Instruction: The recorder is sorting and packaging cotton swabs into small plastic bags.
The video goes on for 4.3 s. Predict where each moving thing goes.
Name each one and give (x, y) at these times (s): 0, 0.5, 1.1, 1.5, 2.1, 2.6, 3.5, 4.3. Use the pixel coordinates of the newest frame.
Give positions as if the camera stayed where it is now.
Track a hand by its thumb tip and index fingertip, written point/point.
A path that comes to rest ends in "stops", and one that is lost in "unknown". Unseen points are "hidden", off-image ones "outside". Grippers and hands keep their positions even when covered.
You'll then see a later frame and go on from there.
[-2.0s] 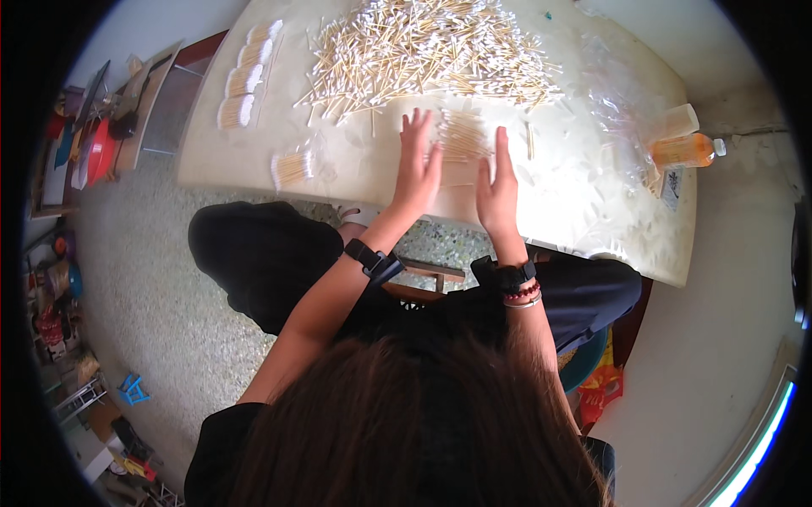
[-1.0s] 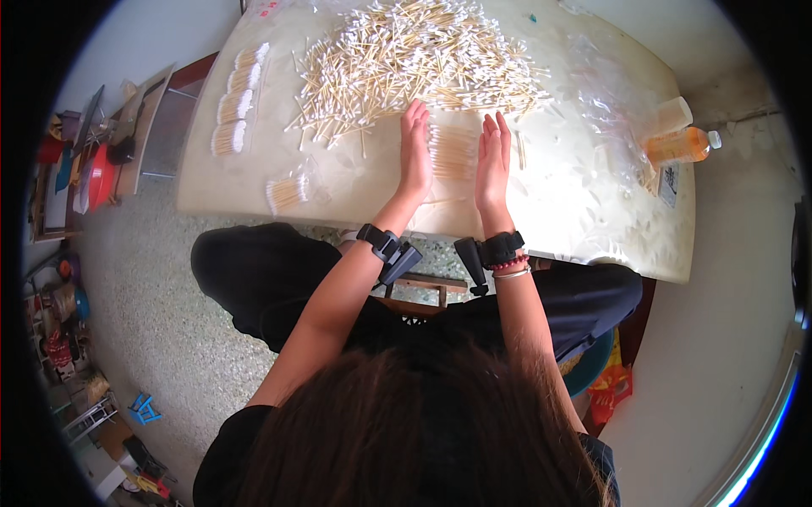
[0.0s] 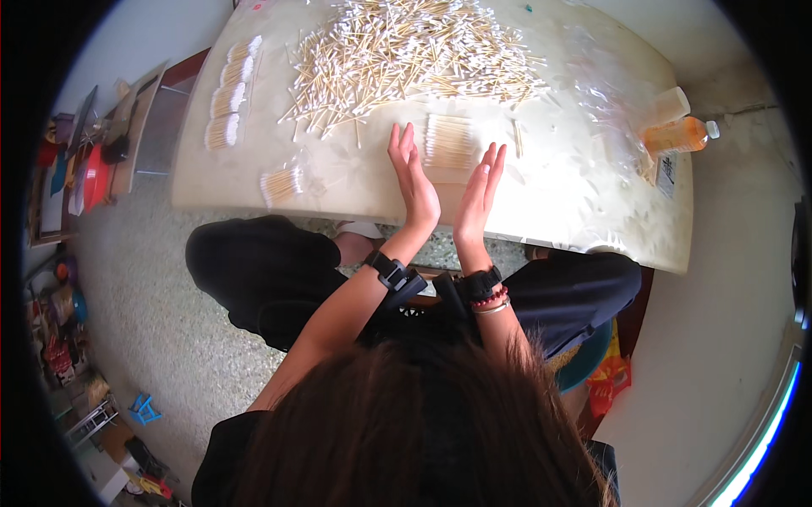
left hand: (413, 147)/(412, 122) (448, 179)/(448, 141) (426, 157)/(402, 123) (417, 132)/(399, 110) (409, 126)/(392, 99) (435, 86)/(424, 59) (404, 133)/(399, 116) (426, 156)/(417, 125)
right hand: (487, 166)/(504, 146) (459, 180)/(468, 147) (480, 161)/(495, 138) (486, 148)/(499, 130) unknown

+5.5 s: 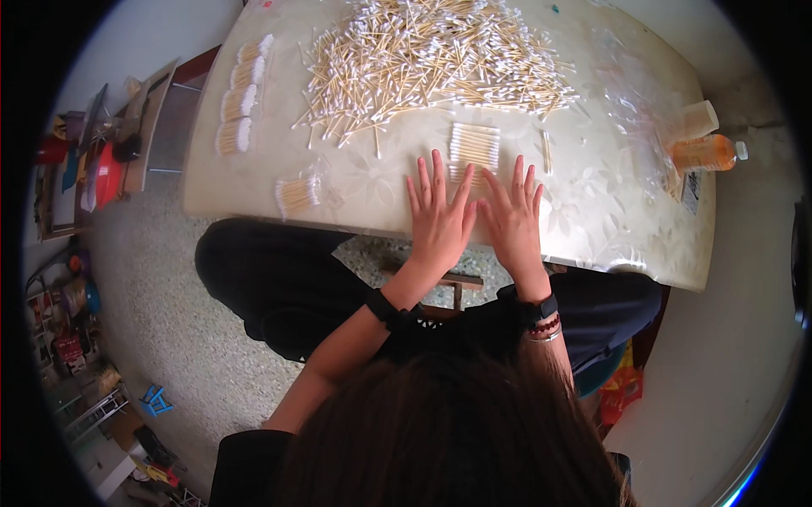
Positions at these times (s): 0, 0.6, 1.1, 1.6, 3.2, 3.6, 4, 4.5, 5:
bundle of cotton swabs: (475, 157) (472, 163) (475, 164) (474, 168) (471, 185) stops
single cotton swab: hidden hidden hidden hidden hidden hidden (544, 99) (558, 139) (551, 152)
left hand: (472, 204)/(474, 166) (469, 208)/(469, 174) (470, 190)/(467, 152) (468, 179)/(466, 152) (450, 177)/(445, 152) (458, 183)/(459, 164) stops
right hand: (481, 201)/(487, 168) (471, 180)/(484, 149) (476, 184)/(485, 154) (486, 179)/(489, 157) (526, 129)/(526, 112) (532, 110)/(529, 88) (548, 96)/(548, 81) (559, 130)/(561, 131) (552, 92)/(546, 104)

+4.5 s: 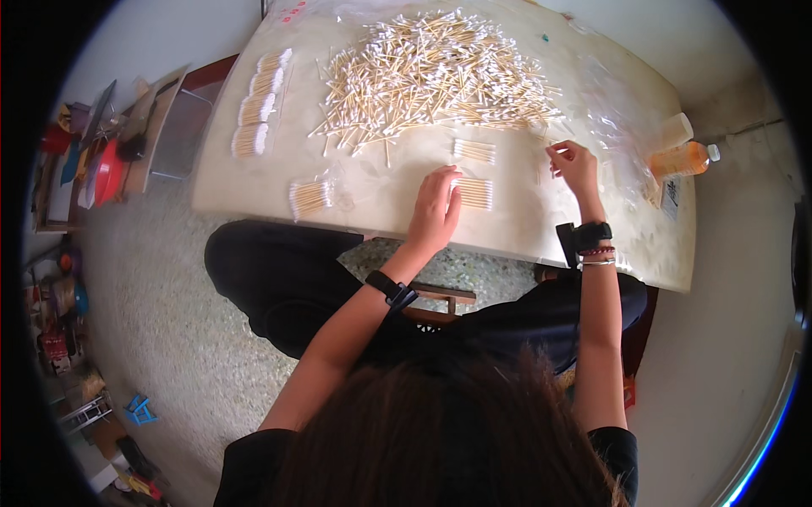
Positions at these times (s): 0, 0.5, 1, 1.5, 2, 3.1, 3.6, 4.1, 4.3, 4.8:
bundle of cotton swabs: (473, 193) (473, 194) (467, 192) (472, 198) (471, 197) (472, 195) (471, 194) (469, 195) (468, 193) (455, 221)
left hand: (457, 189)/(459, 176) (456, 188)/(458, 171) (459, 194)/(456, 167) (464, 213)/(472, 185) (460, 209)/(466, 193) (463, 203)/(466, 191) (455, 202)/(465, 193) (454, 201)/(466, 191) (454, 199)/(463, 190) (446, 213)/(447, 210)
right hand: (548, 147)/(550, 149) (541, 114)/(535, 126) (489, 190)/(489, 170) (482, 210)/(481, 183) unknown

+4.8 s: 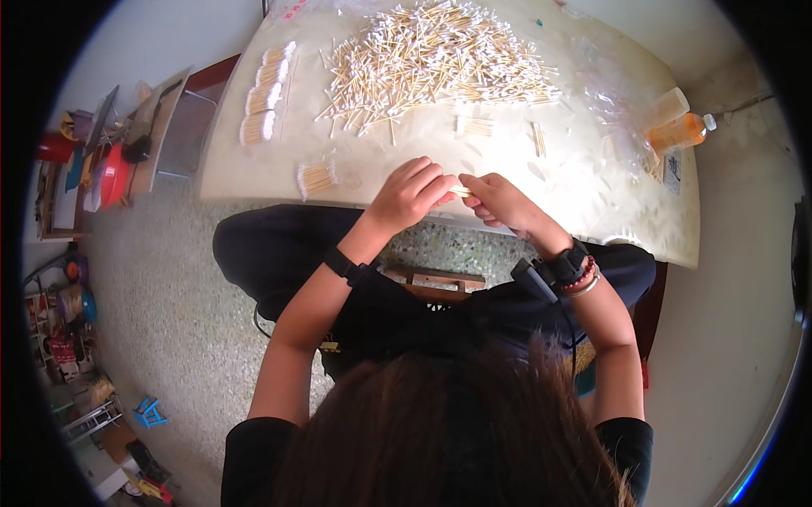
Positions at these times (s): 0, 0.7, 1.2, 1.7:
bundle of cotton swabs: (461, 191) (444, 224) (445, 225) (446, 203)
left hand: (452, 183)/(452, 180) (455, 230)/(434, 206) (440, 210)/(425, 215) (435, 185)/(427, 198)
right hand: (463, 175)/(475, 204) (434, 202)/(447, 242) (434, 205)/(434, 252) (450, 181)/(464, 218)

